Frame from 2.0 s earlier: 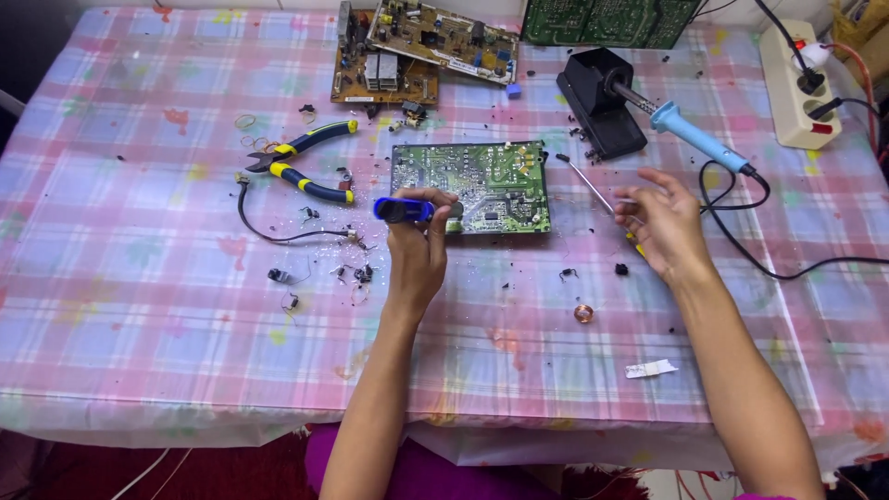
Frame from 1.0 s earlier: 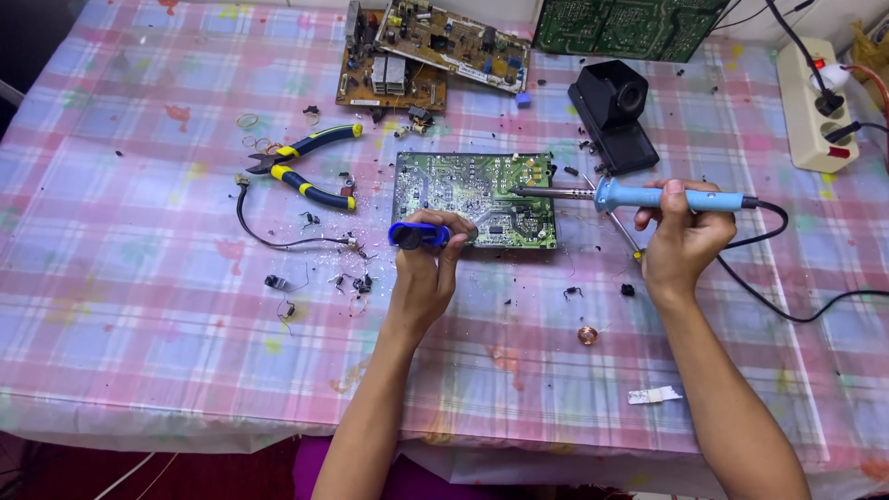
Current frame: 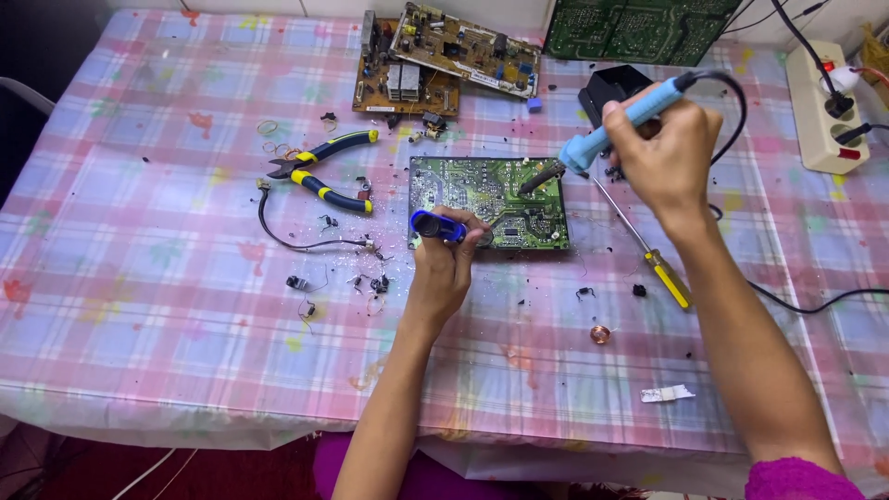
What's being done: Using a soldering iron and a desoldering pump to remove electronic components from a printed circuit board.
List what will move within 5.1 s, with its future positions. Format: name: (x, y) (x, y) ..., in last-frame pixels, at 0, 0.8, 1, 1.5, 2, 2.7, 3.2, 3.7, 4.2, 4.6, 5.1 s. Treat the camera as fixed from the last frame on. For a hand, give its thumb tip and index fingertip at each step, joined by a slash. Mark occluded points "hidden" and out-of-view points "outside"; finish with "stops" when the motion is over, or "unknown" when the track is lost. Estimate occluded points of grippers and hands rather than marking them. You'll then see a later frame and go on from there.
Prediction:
light blue soldering iron: (600, 139) (560, 273) (561, 273) (561, 278) (566, 275) (630, 225) (584, 265) (585, 264) (619, 228) (646, 206) (648, 204)
blue and silver desoldering pump: (451, 229) (446, 226) (387, 253) (431, 250) (422, 253) (479, 162) (469, 178) (476, 182) (484, 185) (497, 184) (537, 147)
left hand: (476, 232)/(465, 223) (471, 227)/(458, 213) (415, 226)/(404, 224) (484, 264)/(441, 253) (432, 242)/(412, 263) (503, 172)/(487, 153) (489, 186)/(472, 168) (493, 189)/(478, 169) (500, 192)/(488, 173) (514, 194)/(505, 172) (551, 163)/(547, 131)
right hand: (608, 100)/(611, 119) (553, 287)/(557, 285) (556, 288)/(559, 286) (554, 300)/(556, 299) (561, 294)/(561, 291) (644, 222)/(644, 224) (586, 288)/(583, 291) (586, 291)/(582, 290) (633, 226)/(633, 231) (681, 200)/(672, 204) (683, 196)/(674, 199)

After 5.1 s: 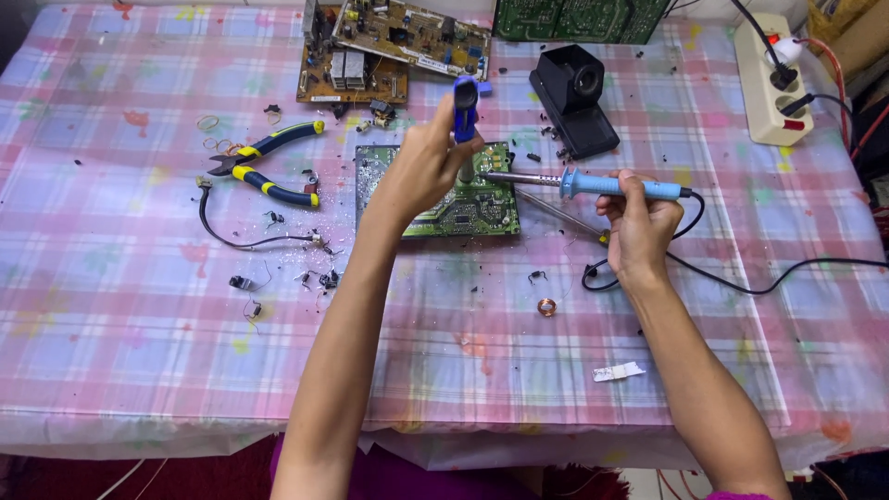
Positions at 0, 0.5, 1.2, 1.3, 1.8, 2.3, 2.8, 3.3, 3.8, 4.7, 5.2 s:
light blue soldering iron: (590, 183) (590, 183) (570, 190) (569, 190) (548, 214) (558, 197) (562, 194) (574, 189) (565, 194) (581, 188) (582, 188)
blue and silver desoldering pump: (465, 128) (434, 183) (410, 173) (410, 174) (344, 188) (321, 205) (323, 210) (406, 175) (414, 182) (417, 174) (421, 175)
left hand: (481, 145)/(474, 111) (454, 196)/(443, 171) (431, 185)/(416, 167) (430, 184)/(415, 166) (374, 203)/(361, 178) (325, 197)/(293, 210) (331, 206)/(305, 231) (435, 189)/(401, 156) (440, 185)/(419, 155) (434, 184)/(416, 162) (438, 183)/(422, 161)
right hand: (624, 174)/(616, 177) (622, 175)/(614, 178) (605, 177)/(599, 186) (605, 177)/(598, 186) (559, 208)/(563, 215) (591, 184)/(584, 192) (597, 178)/(587, 187) (607, 176)/(598, 185) (594, 181)/(584, 188) (615, 176)/(609, 185) (615, 175)/(608, 184)

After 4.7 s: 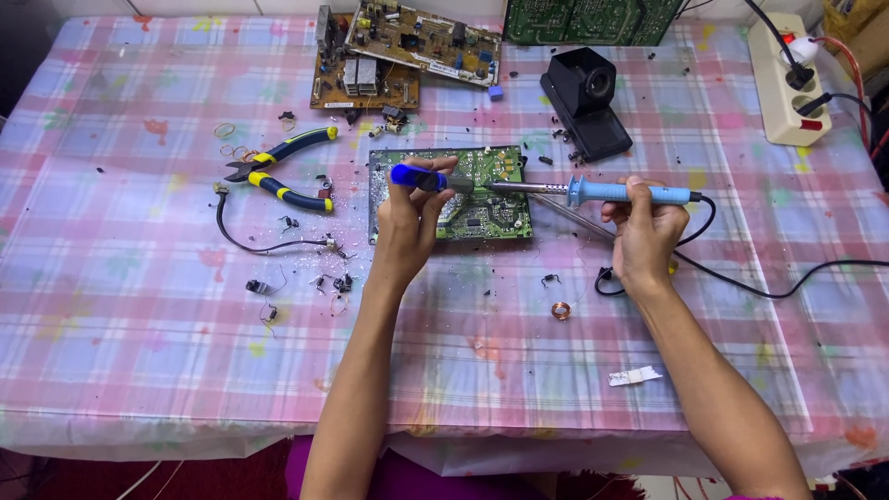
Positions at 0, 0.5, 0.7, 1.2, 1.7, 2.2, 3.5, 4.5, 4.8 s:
light blue soldering iron: (596, 192) (597, 192) (596, 193) (596, 192) (592, 192) (558, 141) (498, 113) (602, 185) (600, 188)
blue and silver desoldering pump: (432, 181) (436, 181) (435, 181) (435, 184) (424, 179) (418, 178) (392, 180) (383, 188) (390, 214)
left hand: (449, 190)/(431, 168) (453, 190)/(437, 168) (452, 193)/(436, 171) (453, 193)/(439, 172) (444, 188)/(428, 167) (437, 189)/(422, 170) (416, 187)/(386, 162) (416, 183)/(388, 163) (446, 234)/(396, 214)
right hand: (630, 179)/(624, 188) (630, 179)/(623, 187) (630, 178)/(623, 187) (629, 179)/(622, 186) (627, 179)/(621, 187) (566, 115)/(570, 116) (489, 91)/(502, 95) (630, 173)/(622, 179) (630, 172)/(621, 180)

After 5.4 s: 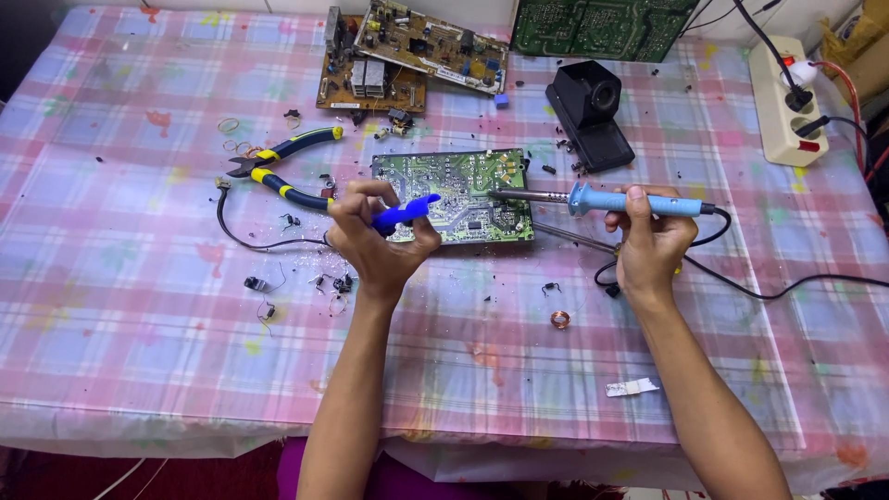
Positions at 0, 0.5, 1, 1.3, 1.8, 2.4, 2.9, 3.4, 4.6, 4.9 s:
light blue soldering iron: (600, 200) (599, 199) (598, 199) (600, 199) (584, 209) (593, 177) (558, 257) (602, 209) stops
blue and silver desoldering pump: (389, 219) (381, 222) (388, 221) (399, 227) (408, 195) (450, 213) (451, 204) stops
left hand: (417, 206)/(371, 219) (433, 213)/(377, 202) (443, 224)/(389, 211) (432, 212)/(390, 239) (438, 186)/(420, 174) (483, 216)/(462, 196) (481, 208)/(462, 195) stops
right hand: (634, 185)/(627, 193) (633, 186)/(626, 193) (634, 185)/(625, 191) (636, 184)/(629, 191) (616, 195)/(612, 206) (623, 155)/(616, 169) (554, 284)/(564, 273) (636, 198)/(624, 206) stops

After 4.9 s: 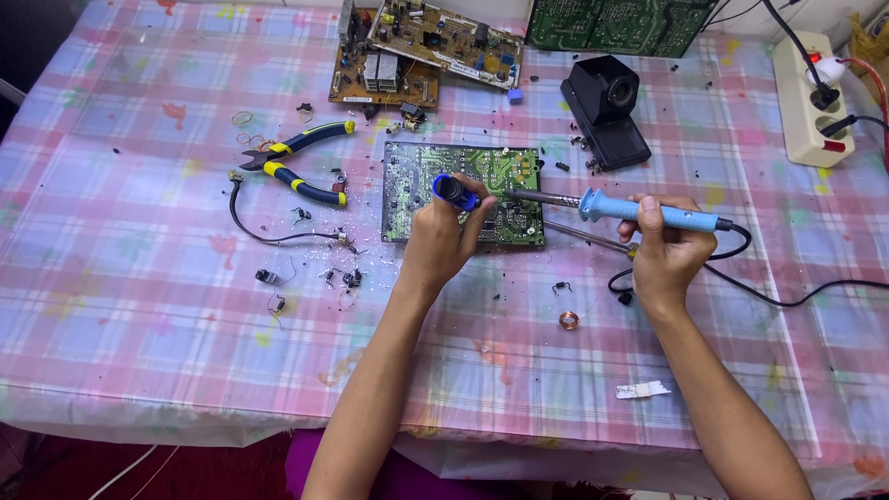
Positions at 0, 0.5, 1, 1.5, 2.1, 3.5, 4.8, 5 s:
light blue soldering iron: (611, 207) (595, 201) (538, 132) (535, 103) (510, 95) (512, 99) (619, 194) (666, 180)
blue and silver desoldering pump: (463, 197) (464, 198) (453, 196) (453, 195) (452, 193) (449, 197) (426, 216) (434, 220)
left hand: (491, 204)/(471, 188) (490, 205)/(469, 189) (479, 204)/(463, 184) (481, 203)/(465, 184) (481, 200)/(464, 182) (479, 202)/(463, 187) (493, 232)/(435, 211) (495, 226)/(436, 220)
right hand: (650, 196)/(639, 201) (622, 182)/(621, 197) (528, 135)/(531, 132) (527, 112)/(522, 103) (497, 104)/(500, 101) (494, 101)/(504, 97) (643, 184)/(640, 188) (699, 169)/(694, 178)

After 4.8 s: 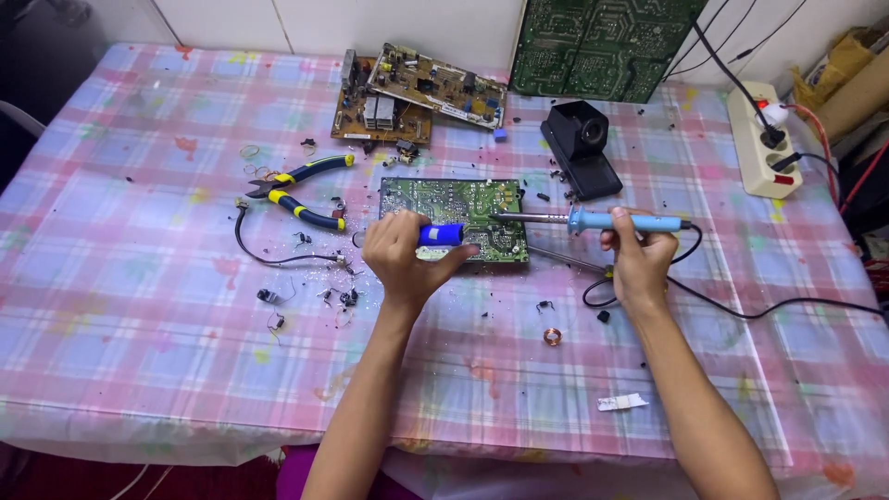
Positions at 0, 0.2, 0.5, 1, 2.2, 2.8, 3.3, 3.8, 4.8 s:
light blue soldering iron: (594, 219) (635, 207) (630, 212) (623, 215) (620, 215) (619, 216) (620, 216) (620, 217) (661, 159)
blue and silver desoldering pump: (421, 236) (428, 240) (416, 233) (424, 238) (368, 223) (379, 226) (357, 232) (363, 204) (359, 221)
left hand: (480, 250)/(428, 232) (482, 245)/(429, 240) (443, 225)/(403, 222) (450, 230)/(416, 236) (313, 206)/(371, 230) (325, 206)/(384, 238) (309, 215)/(340, 212) (362, 190)/(353, 186) (343, 199)/(351, 206)
right hand: (615, 211)/(613, 214) (663, 197)/(659, 205) (658, 202)/(654, 209) (650, 202)/(645, 206) (646, 205)/(641, 208) (644, 205)/(640, 209) (646, 205)/(642, 210) (643, 204)/(640, 211) (678, 154)/(679, 155)

